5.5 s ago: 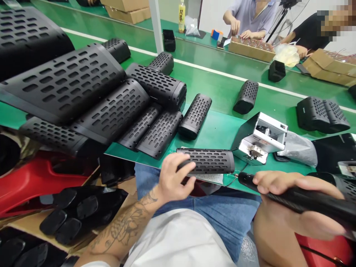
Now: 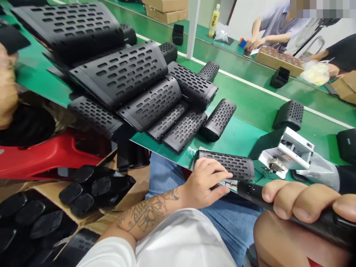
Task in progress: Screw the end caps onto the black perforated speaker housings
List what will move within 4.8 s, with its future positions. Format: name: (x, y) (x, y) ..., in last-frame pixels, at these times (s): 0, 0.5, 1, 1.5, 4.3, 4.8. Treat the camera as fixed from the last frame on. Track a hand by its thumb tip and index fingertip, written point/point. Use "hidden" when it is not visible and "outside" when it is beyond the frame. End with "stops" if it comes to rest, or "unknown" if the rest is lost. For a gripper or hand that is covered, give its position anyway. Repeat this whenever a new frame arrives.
black electric screwdriver: hidden hidden (281, 208) (251, 185) hidden (339, 224)
black perforated speaker housing: (225, 166) (225, 166) (224, 167) (219, 166) (233, 163) (232, 163)
left hand: (229, 190)/(232, 178) (227, 189)/(229, 188) (213, 187)/(219, 164) (207, 179)/(207, 149) (248, 179)/(245, 187) (219, 179)/(224, 167)

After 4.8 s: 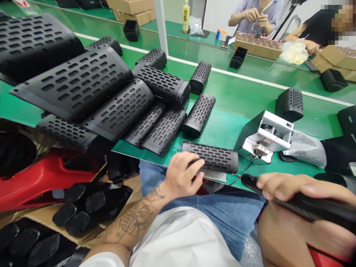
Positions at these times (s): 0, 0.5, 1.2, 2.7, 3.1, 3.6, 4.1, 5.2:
black electric screwdriver: (303, 204) (290, 176) (281, 172) (321, 144) (308, 168) (252, 168) (246, 169) (277, 183)
left hand: (202, 175)/(205, 163) (195, 165)/(198, 151) (196, 166)/(198, 151) (192, 173)/(187, 143) (193, 174)/(187, 144) stops
right hand: (341, 226)/(308, 191) (274, 175)/(268, 167) (269, 179)/(262, 166) (290, 137)/(293, 139) (317, 166)/(304, 160) (230, 173)/(229, 166) (219, 176)/(221, 169) (302, 184)/(283, 166)

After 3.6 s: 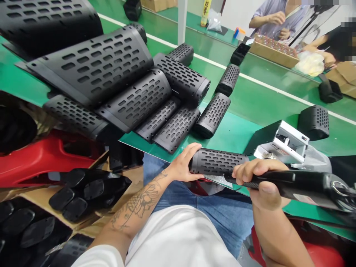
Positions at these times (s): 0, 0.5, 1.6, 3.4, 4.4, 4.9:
black electric screwdriver: (289, 183) (277, 181) (318, 203) outside (328, 186) outside
black perforated speaker housing: (218, 163) (217, 163) (221, 164) (271, 86) (280, 102) (280, 102)
black perforated speaker housing: (228, 79) (228, 79) (228, 79) (228, 79) (245, 78) outside
left hand: (202, 176)/(201, 145) (202, 176)/(200, 144) (202, 177)/(200, 146) (261, 103)/(241, 90) (250, 91)/(232, 83) (275, 33)/(235, 15)
right hand: (263, 185)/(258, 176) (244, 184)/(245, 177) (355, 210)/(325, 186) outside outside/(345, 176) (351, 164)/(344, 167)

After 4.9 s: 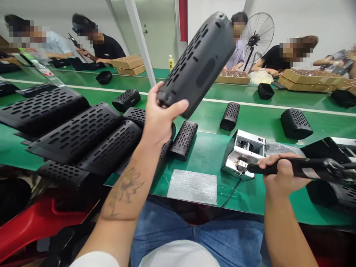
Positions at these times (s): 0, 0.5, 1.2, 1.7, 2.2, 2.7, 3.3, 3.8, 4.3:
black electric screwdriver: (295, 168) (272, 158) (246, 190) (238, 185) (265, 168) (241, 176) (210, 186) (215, 191) (274, 158)
black perforated speaker housing: (196, 65) (196, 191) (197, 182) (197, 182) stops
left hand: (177, 93)/(162, 84) (171, 208)/(175, 179) (176, 198)/(176, 172) (176, 199)/(176, 172) (177, 199)/(175, 172) (180, 199)/(175, 171) (183, 201)/(177, 171) (183, 199)/(176, 169) (183, 200)/(176, 173)
right hand: (276, 158)/(277, 161) (258, 151)/(260, 155) (237, 197)/(232, 185) (222, 192)/(222, 187) (253, 162)/(257, 163) unknown

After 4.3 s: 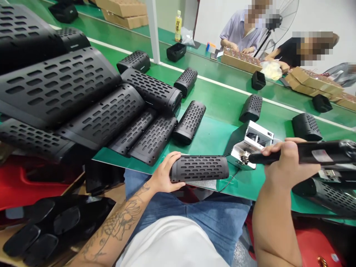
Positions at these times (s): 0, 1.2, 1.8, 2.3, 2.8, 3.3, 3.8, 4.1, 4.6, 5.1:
black electric screwdriver: (300, 154) (207, 177) (196, 180) (301, 161) (293, 157) (296, 189) (272, 178) (269, 178) (299, 156) (290, 178)
black perforated speaker housing: (200, 168) (194, 169) (190, 169) (200, 183) (207, 184) (199, 165) (199, 166) (199, 166) (199, 165) (202, 164)
left hand: (183, 183)/(180, 156) (186, 185)/(182, 155) (185, 183)/(181, 154) (186, 213)/(184, 194) (204, 207)/(226, 182) (210, 181)/(215, 156) (211, 181)/(216, 156) (211, 181)/(216, 156) (211, 179)/(213, 153) (193, 178)/(199, 151)
right hand: (279, 144)/(282, 148) (181, 187)/(183, 177) (165, 196)/(174, 188) (272, 148)/(273, 152) (279, 146)/(278, 154) (272, 187)/(267, 178) (248, 179)/(247, 178) (242, 180)/(243, 179) (279, 149)/(283, 151) (282, 172)/(274, 167)

